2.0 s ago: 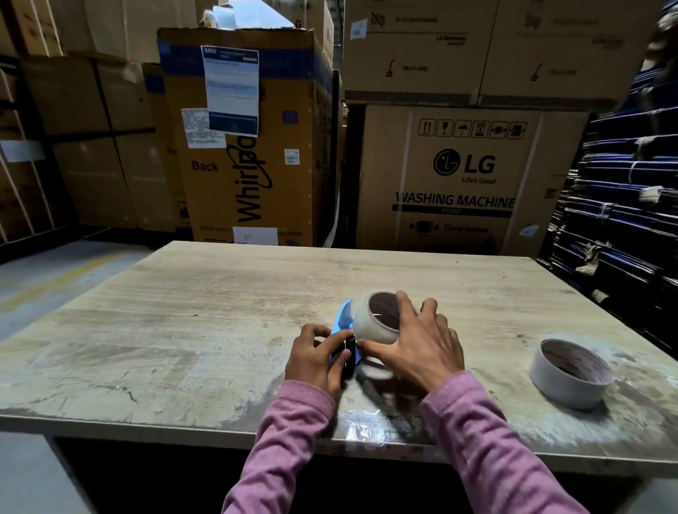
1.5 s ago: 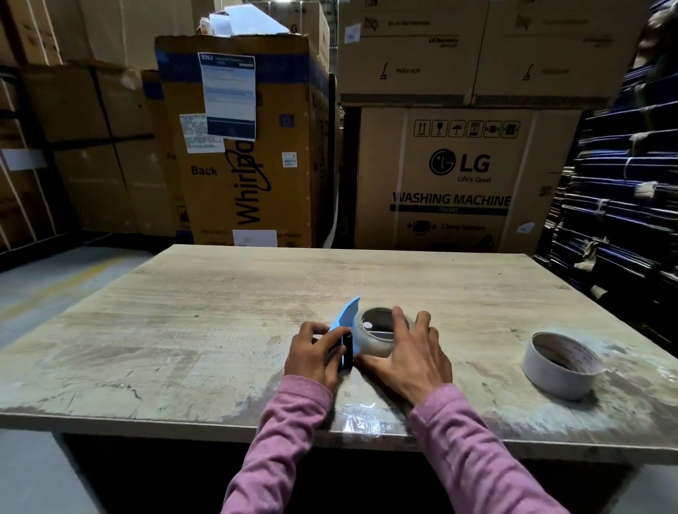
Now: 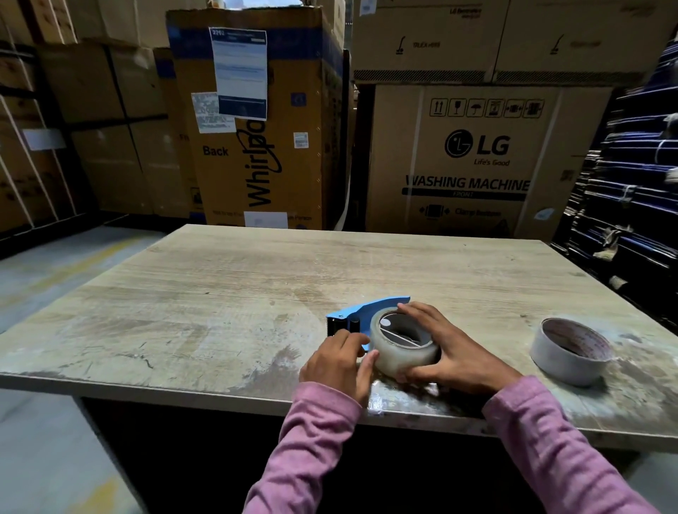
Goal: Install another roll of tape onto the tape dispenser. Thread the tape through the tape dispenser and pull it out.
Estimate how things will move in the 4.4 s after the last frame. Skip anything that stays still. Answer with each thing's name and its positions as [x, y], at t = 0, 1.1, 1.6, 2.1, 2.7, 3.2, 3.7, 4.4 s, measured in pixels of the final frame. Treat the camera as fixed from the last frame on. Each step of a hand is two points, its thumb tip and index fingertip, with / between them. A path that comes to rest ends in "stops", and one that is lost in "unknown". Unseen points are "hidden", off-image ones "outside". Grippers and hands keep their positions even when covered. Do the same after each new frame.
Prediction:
blue tape dispenser: [366, 317] [366, 317] [367, 318] [350, 322] [354, 324] [350, 324] stops
clear tape roll: [403, 341] [405, 342] [406, 346] [376, 342] stops
left hand: [376, 351]/[369, 347] [376, 349]/[369, 351] [344, 340]/[343, 342] [347, 337]/[340, 340] [341, 342]/[341, 337] [333, 324]/[337, 313] [338, 328]/[340, 308] [337, 327]/[341, 308]
right hand: [401, 377]/[392, 308] [403, 379]/[391, 309] [411, 381]/[393, 312] [345, 328]/[348, 317] [361, 313]/[367, 318] [353, 314]/[355, 313] [349, 312]/[347, 312] [346, 308]/[343, 311]

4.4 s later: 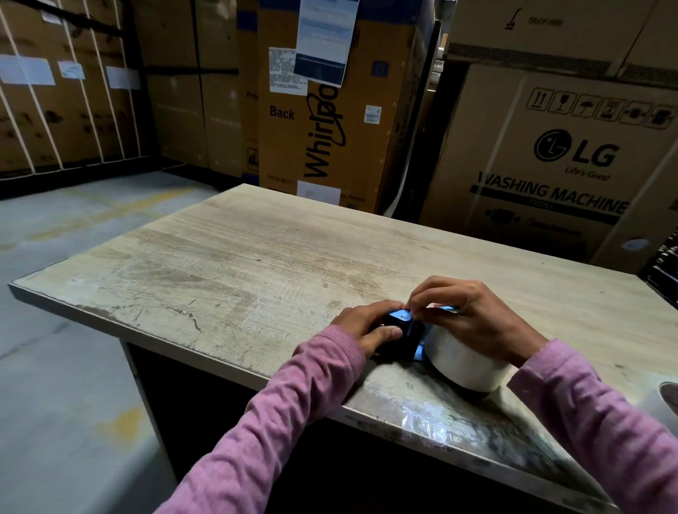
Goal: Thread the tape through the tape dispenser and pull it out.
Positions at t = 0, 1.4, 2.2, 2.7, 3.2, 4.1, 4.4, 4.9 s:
blue tape dispenser: [413, 335] [415, 342] [419, 340] [419, 340] [423, 337] [422, 339] [430, 336] [427, 336]
right hand: [416, 313]/[411, 315] [410, 315]/[404, 320] [419, 310]/[407, 314] [418, 314]/[406, 321] [437, 307]/[429, 319] [424, 311]/[409, 322] [445, 291]/[436, 298] [429, 321]/[433, 324]

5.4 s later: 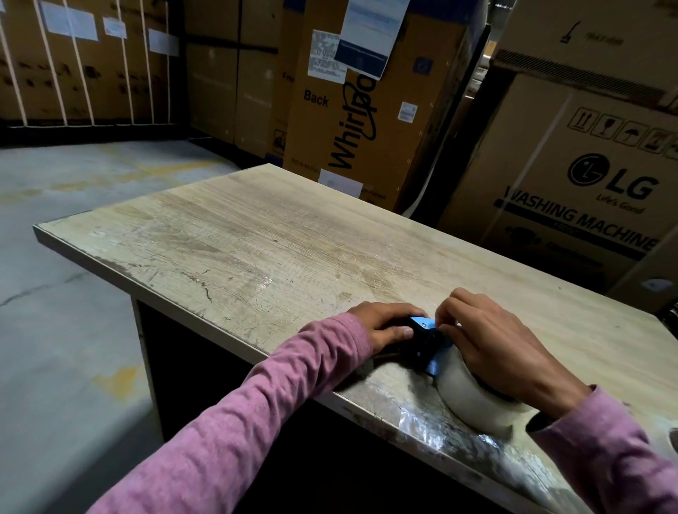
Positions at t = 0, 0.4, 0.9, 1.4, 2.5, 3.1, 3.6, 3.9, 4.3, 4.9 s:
clear tape roll: [477, 394] [477, 394] [477, 394] [477, 394] [477, 394] [467, 377] [474, 381] [464, 381] [456, 380] [457, 382]
left hand: [412, 331]/[423, 316] [418, 342]/[430, 320] [410, 337]/[423, 320] [411, 336]/[418, 325] [418, 338]/[411, 338] [409, 344]/[411, 342] [406, 337]/[409, 339] [404, 343]/[404, 343] [421, 350]/[410, 347] [415, 347]/[405, 354]
right hand: [438, 325]/[441, 331] [435, 323]/[429, 333] [435, 322]/[427, 330] [421, 315]/[420, 327] [449, 304]/[432, 306] [450, 372]/[458, 324] [452, 368]/[455, 327] [441, 353]/[443, 328] [437, 339]/[434, 329] [440, 341]/[430, 327]

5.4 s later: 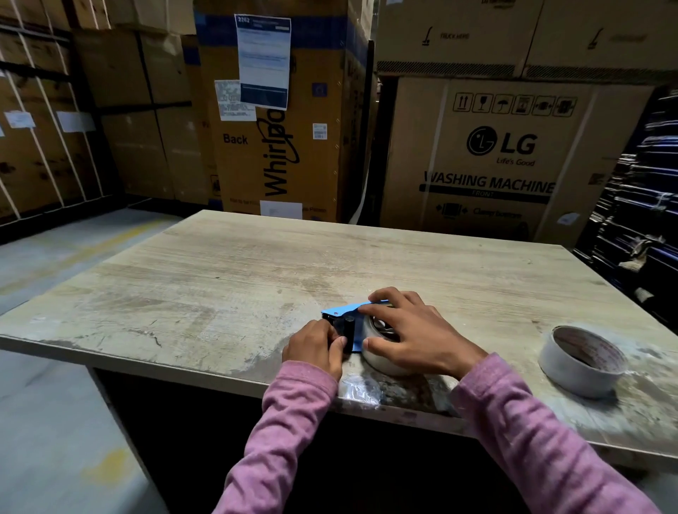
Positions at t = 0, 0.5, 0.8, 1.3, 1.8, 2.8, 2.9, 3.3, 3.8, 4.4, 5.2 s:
left hand: [341, 329]/[332, 333] [336, 336]/[334, 327] [332, 335]/[331, 331] [332, 342]/[331, 341] [333, 342]/[331, 342] [326, 339]/[317, 342] [321, 341]/[310, 342] [314, 341]/[302, 339] [334, 363]/[319, 359] [319, 357]/[315, 355] [328, 338]/[319, 334]
right hand: [362, 336]/[355, 303] [361, 335]/[359, 297] [355, 337]/[362, 295] [356, 334]/[361, 312] [352, 324]/[359, 294] [346, 337]/[357, 297] [347, 342]/[357, 298] [353, 344]/[357, 296] stops

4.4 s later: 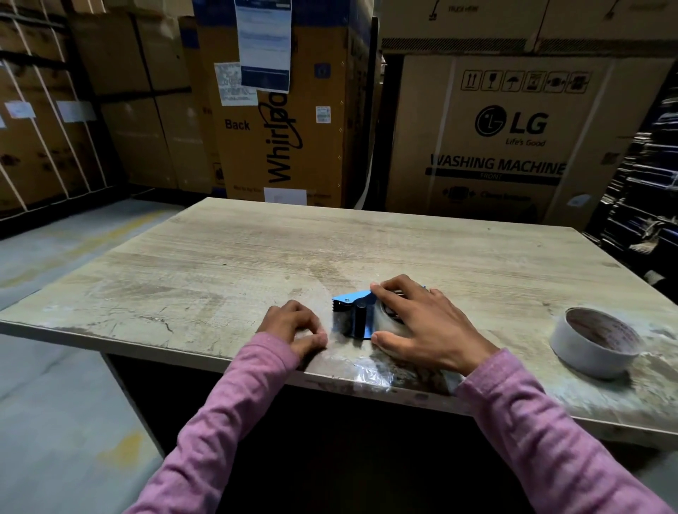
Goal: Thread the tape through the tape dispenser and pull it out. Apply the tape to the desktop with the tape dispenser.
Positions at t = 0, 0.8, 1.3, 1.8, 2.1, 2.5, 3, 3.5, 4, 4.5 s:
blue tape dispenser: [362, 311] [362, 310] [366, 275] [369, 232] [375, 201] [381, 191] [423, 173] [416, 174] [399, 229] [414, 318]
clear tape roll: [394, 324] [393, 322] [410, 295] [400, 265] [410, 246] [433, 219] [451, 203] [435, 200] hidden hidden
left hand: [329, 341]/[325, 339] [338, 322]/[329, 318] [348, 265]/[343, 261] [358, 215]/[348, 212] [364, 175]/[358, 171] [366, 147]/[368, 141] [386, 148]/[391, 142] [381, 165]/[381, 167] [375, 210]/[380, 210] [405, 288]/[405, 289]
right hand: [370, 329]/[370, 277] [366, 331]/[368, 278] [386, 291]/[374, 261] [406, 226]/[382, 238] [398, 226]/[383, 228] [405, 205]/[382, 207] [437, 179]/[417, 196] [420, 186]/[414, 178] [378, 234]/[408, 243] [383, 312]/[426, 335]

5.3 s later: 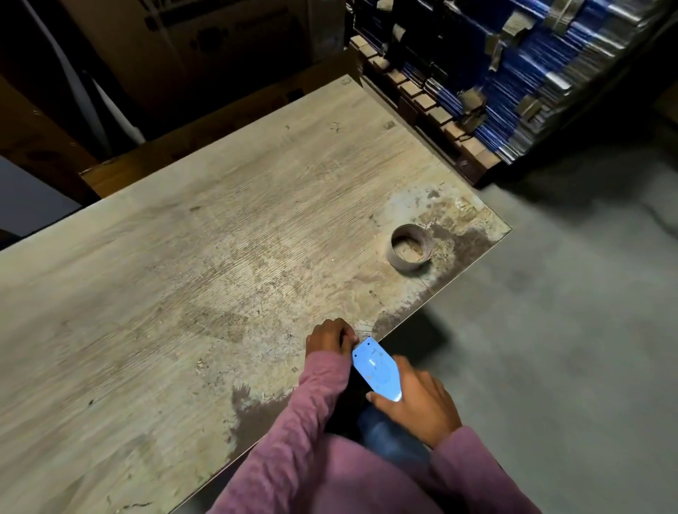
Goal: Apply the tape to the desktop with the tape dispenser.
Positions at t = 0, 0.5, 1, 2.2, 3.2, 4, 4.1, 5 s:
left hand: [350, 339]/[354, 340] [350, 335]/[353, 332] [346, 337]/[345, 324] [351, 326]/[322, 294] [342, 354]/[325, 300] [368, 330]/[342, 289] [361, 330]/[343, 292] [359, 326]/[340, 290]
right hand: [368, 393]/[389, 365] [365, 390]/[386, 365] [362, 394]/[383, 370] [369, 402]/[377, 357] stops

